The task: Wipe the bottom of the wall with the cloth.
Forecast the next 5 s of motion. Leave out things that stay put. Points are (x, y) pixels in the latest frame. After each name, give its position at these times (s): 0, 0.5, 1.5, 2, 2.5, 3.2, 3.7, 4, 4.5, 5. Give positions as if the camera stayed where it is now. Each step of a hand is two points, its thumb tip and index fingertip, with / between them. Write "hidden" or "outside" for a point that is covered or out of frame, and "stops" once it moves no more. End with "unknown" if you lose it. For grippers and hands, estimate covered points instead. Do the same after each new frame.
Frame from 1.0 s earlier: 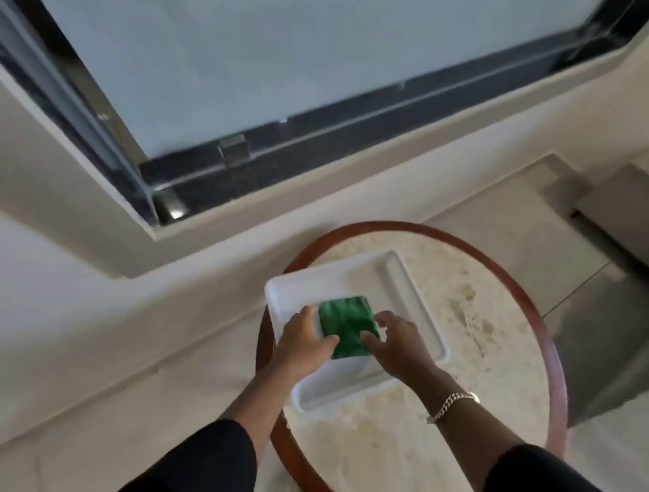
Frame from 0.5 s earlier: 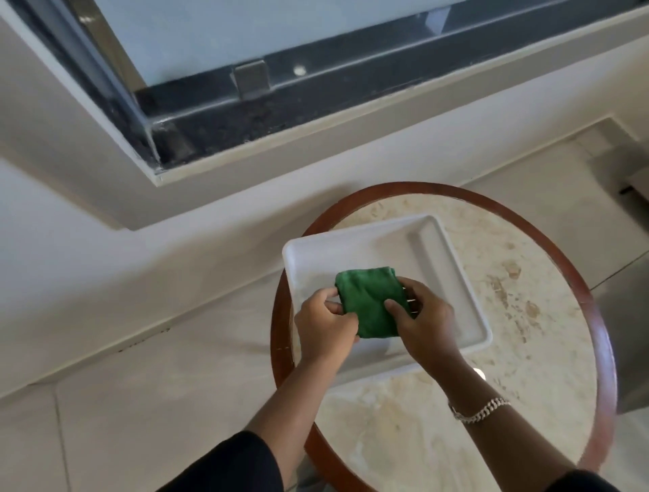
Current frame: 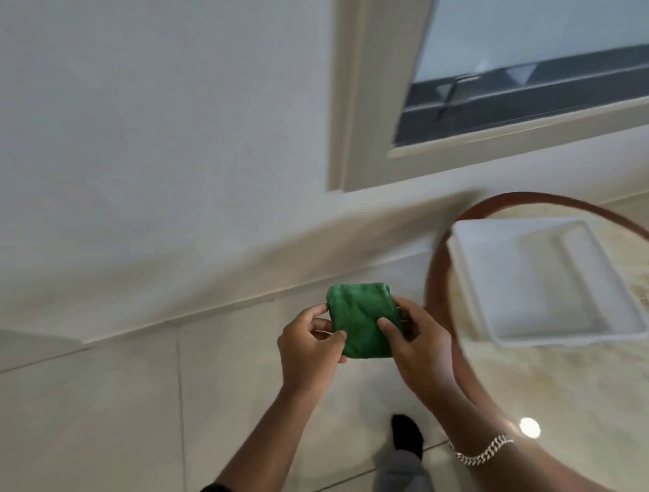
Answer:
green cloth: (363, 320) (252, 353) (271, 311) (273, 310) (255, 314) (267, 310) (247, 314) (253, 317) (271, 314) (259, 312)
left hand: (342, 336)/(334, 307) (239, 365)/(234, 349) (226, 341)/(216, 322) (223, 342)/(212, 324) (221, 343)/(210, 324) (214, 347)/(203, 328) stops
right hand: (381, 324)/(386, 300) (261, 352)/(263, 340) (263, 318)/(266, 306) (265, 317)/(268, 305) (248, 322)/(249, 311) (260, 319)/(263, 308) (244, 324)/(242, 312) (242, 326)/(244, 311) (258, 317)/(263, 305) (253, 315)/(255, 307)

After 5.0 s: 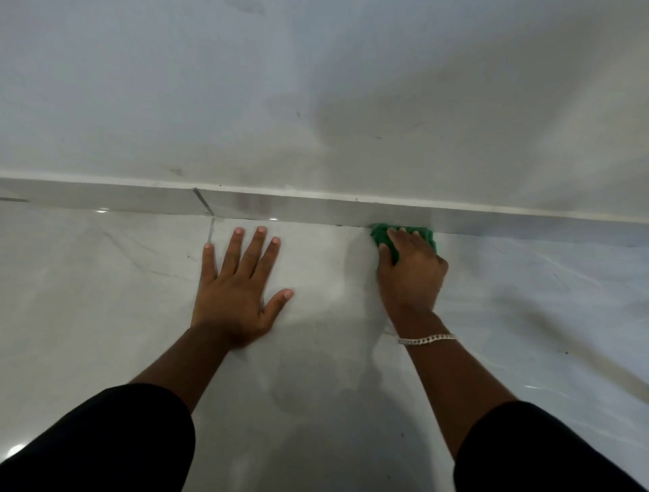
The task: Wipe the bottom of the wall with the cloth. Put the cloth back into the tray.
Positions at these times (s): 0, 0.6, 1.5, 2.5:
green cloth: (404, 246) (400, 254) (339, 249) hidden
right hand: (390, 250)/(395, 234) (378, 252)/(381, 239) (318, 248)/(316, 228) unknown

